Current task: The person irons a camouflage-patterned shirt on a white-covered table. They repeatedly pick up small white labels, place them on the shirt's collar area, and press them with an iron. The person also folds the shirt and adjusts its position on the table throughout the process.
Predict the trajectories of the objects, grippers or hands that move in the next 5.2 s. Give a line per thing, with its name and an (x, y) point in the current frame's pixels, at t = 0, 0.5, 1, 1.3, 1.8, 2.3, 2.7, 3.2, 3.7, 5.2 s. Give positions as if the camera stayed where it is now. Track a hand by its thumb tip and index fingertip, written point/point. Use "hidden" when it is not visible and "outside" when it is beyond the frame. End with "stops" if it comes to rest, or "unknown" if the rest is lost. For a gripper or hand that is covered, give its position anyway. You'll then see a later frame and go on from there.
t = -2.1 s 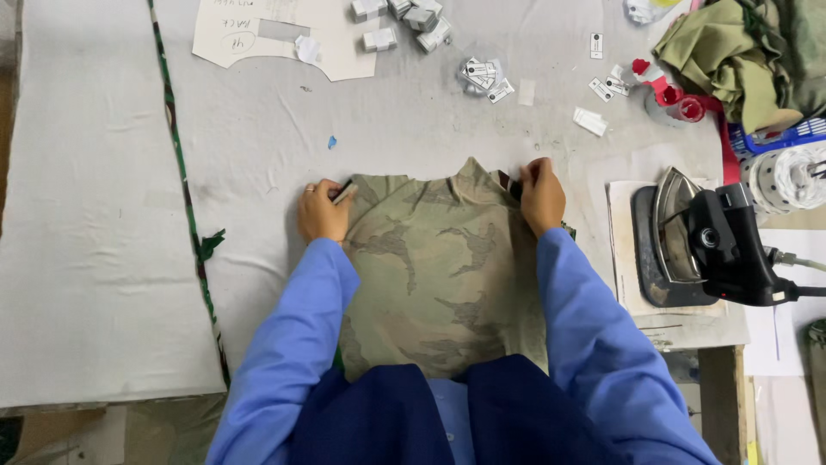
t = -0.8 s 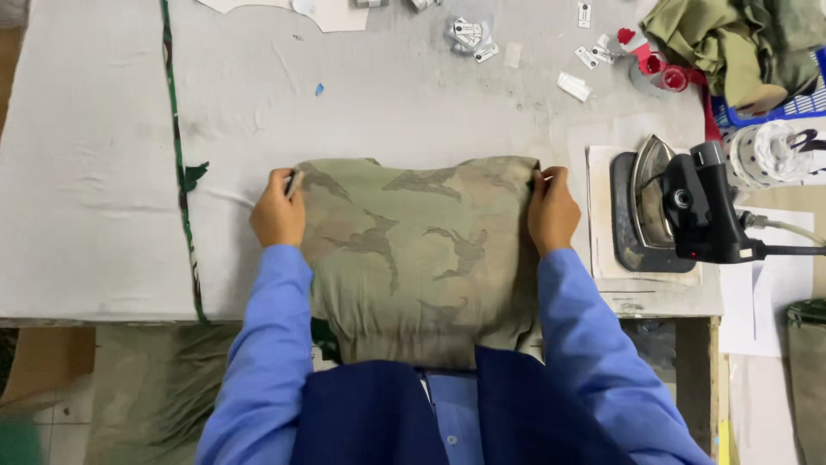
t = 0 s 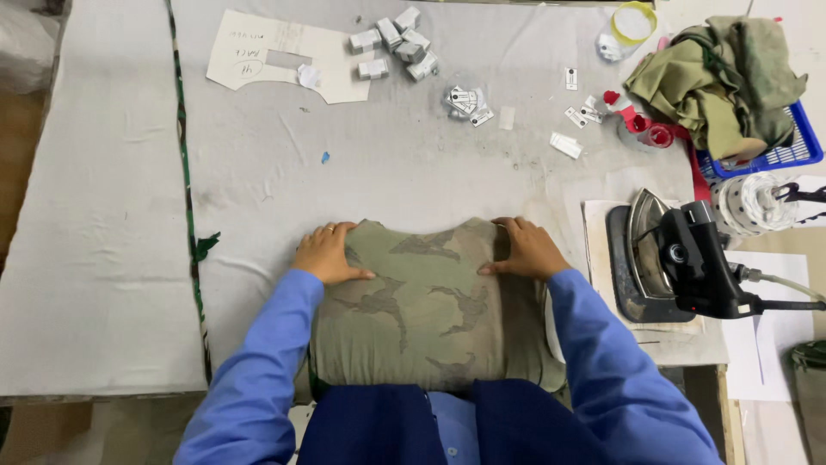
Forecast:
stack of camouflage shirt panels: (429, 305) (427, 336) (429, 344) (425, 353) (441, 340) (427, 303) (433, 343) (436, 331) (435, 340) (438, 323)
left hand: (371, 275)/(352, 227) (332, 339)/(360, 330) (353, 339)/(308, 306) (358, 361)/(318, 334) (328, 343)/(281, 309) (337, 333)/(282, 335) (332, 376)/(302, 379) (351, 334)/(388, 310) (368, 380)/(385, 358) (436, 341)/(443, 333)
right hand: (484, 276)/(495, 221) (516, 344)/(511, 331) (513, 338)/(543, 306) (516, 354)/(535, 324) (565, 318)/(591, 272) (526, 331)/(567, 314) (539, 374)/(563, 365) (515, 326)/(493, 298) (501, 391)/(494, 346) (468, 341)/(460, 339)

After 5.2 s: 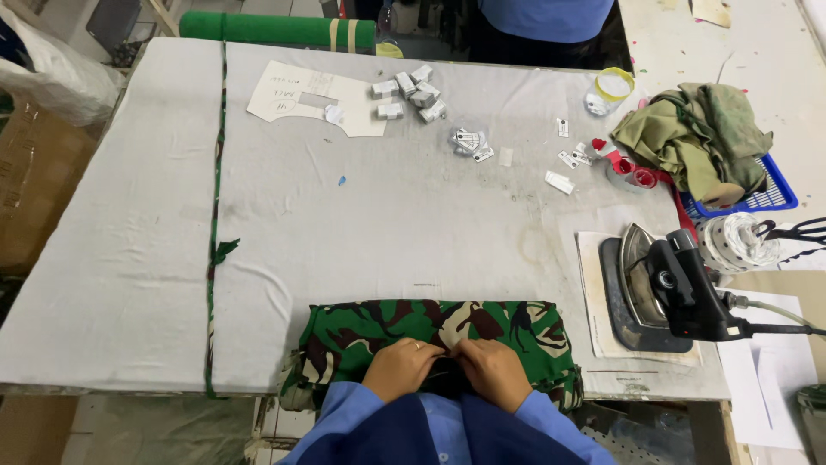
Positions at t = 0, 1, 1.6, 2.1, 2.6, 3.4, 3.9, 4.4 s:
small white label: hidden hidden hidden (481, 156) (464, 189) (435, 248) stops
left hand: (434, 358)/(441, 351) (354, 228)/(361, 219) (416, 261)/(421, 238) (413, 260)/(411, 225) (397, 240)/(386, 209) (425, 251)/(386, 211) (423, 254)/(387, 213) (362, 231)/(343, 211)
right hand: (466, 360)/(458, 357) (509, 230)/(517, 224) (467, 251)/(467, 226) (485, 155)/(489, 151) unknown

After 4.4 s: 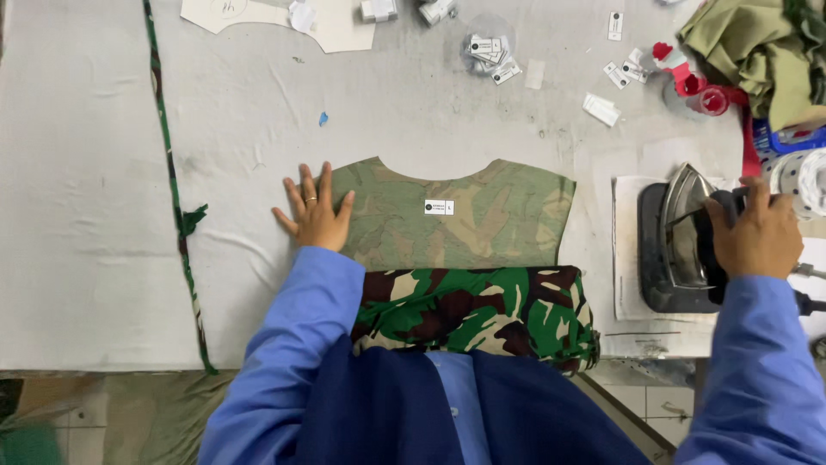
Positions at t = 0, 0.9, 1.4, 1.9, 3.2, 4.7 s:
stack of camouflage shirt panels: (465, 313) (465, 313) (465, 313) (447, 305) stops
black steam iron: (716, 235) (528, 208) (697, 245) stops
left hand: (351, 189)/(325, 161) (312, 185)/(289, 164) (392, 225)/(369, 195) (449, 338)/(445, 321) (353, 181)/(353, 167) (355, 193)/(346, 190)
right hand: (713, 200)/(757, 178) (506, 194)/(514, 169) (638, 210)/(706, 172) (461, 337)/(467, 331) (536, 174)/(545, 163) (483, 68)/(487, 43)

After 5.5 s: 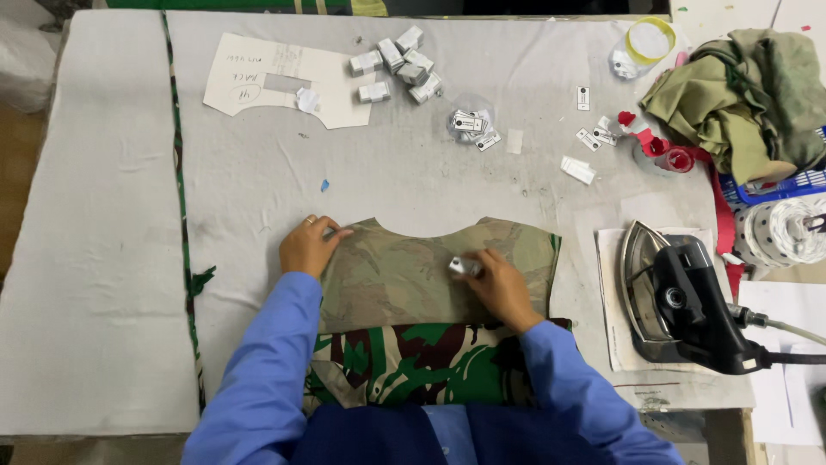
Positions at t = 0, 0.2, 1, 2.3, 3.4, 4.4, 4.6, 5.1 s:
small white label: (462, 266) (474, 169) (433, 277) (433, 276) (419, 262) stops
left hand: (345, 234)/(334, 228) (367, 240)/(363, 218) (403, 296)/(398, 257) (368, 244)/(360, 239) (409, 269)/(358, 227) (408, 269)/(360, 227) (384, 253)/(354, 226) (404, 269)/(358, 233)
right hand: (464, 276)/(464, 256) (467, 183)/(476, 162) (440, 293)/(440, 255) (444, 286)/(453, 274) (429, 266)/(452, 258) (432, 263)/(458, 256) (507, 255)/(524, 244) (461, 270)/(478, 266)

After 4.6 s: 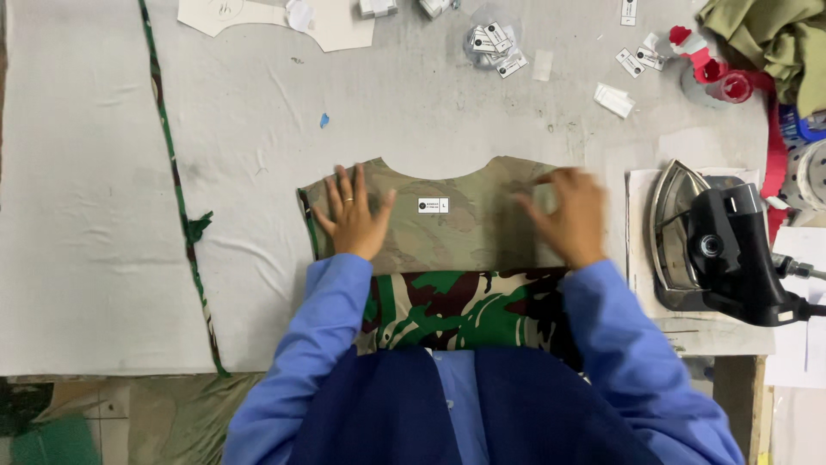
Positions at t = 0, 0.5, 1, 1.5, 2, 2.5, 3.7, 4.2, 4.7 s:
black steam iron: (718, 245) (718, 245) (718, 245) (718, 245) (711, 239) (436, 205) (720, 250) stops
camouflage shirt panel: hidden hidden hidden hidden hidden hidden hidden (459, 300) (452, 234)
left hand: (391, 196)/(357, 166) (413, 214)/(362, 174) (416, 215)/(361, 172) (417, 215)/(362, 173) (325, 192)/(299, 165) (285, 190)/(258, 173) (466, 336)/(450, 309) (398, 298)/(402, 295) (367, 202)/(365, 193)
right hand: (527, 198)/(546, 185) (475, 214)/(493, 210) (442, 212)/(473, 201) (441, 213)/(474, 202) (712, 196)/(753, 185) (396, 229)/(397, 193) (463, 315)/(469, 317) (525, 309)/(512, 294) (545, 205)/(545, 190)

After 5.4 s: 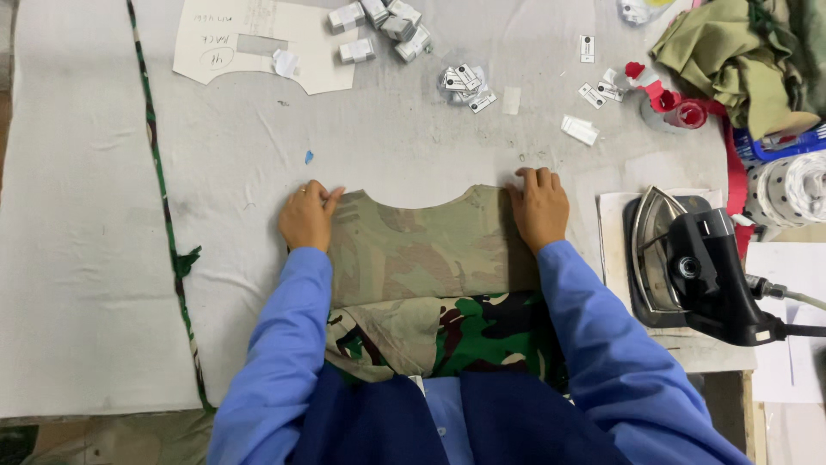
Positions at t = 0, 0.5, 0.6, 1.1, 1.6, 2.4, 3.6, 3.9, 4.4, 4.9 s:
black steam iron: (697, 269) (697, 269) (697, 269) (697, 269) (697, 269) (697, 269) (629, 243) (407, 238) (640, 263) (689, 283)
small white label: hidden (465, 77) (465, 81) (423, 248) (422, 244) (426, 234) stops
left hand: (344, 194)/(321, 195) (384, 225)/(366, 190) (381, 221)/(362, 186) (383, 231)/(377, 208) (409, 242)/(357, 201) (414, 242)/(364, 196) (306, 223)/(295, 220) (292, 225)/(282, 223) (290, 228)/(276, 216) (400, 307)/(396, 287)
right hand: (509, 189)/(517, 183) (473, 81)/(476, 75) (470, 85)/(475, 77) (431, 256)/(433, 250) (435, 238)/(467, 229) (433, 242)/(467, 231) (609, 216)/(629, 203) (371, 253)/(381, 228) (623, 209)/(646, 204) (457, 347)/(461, 325)

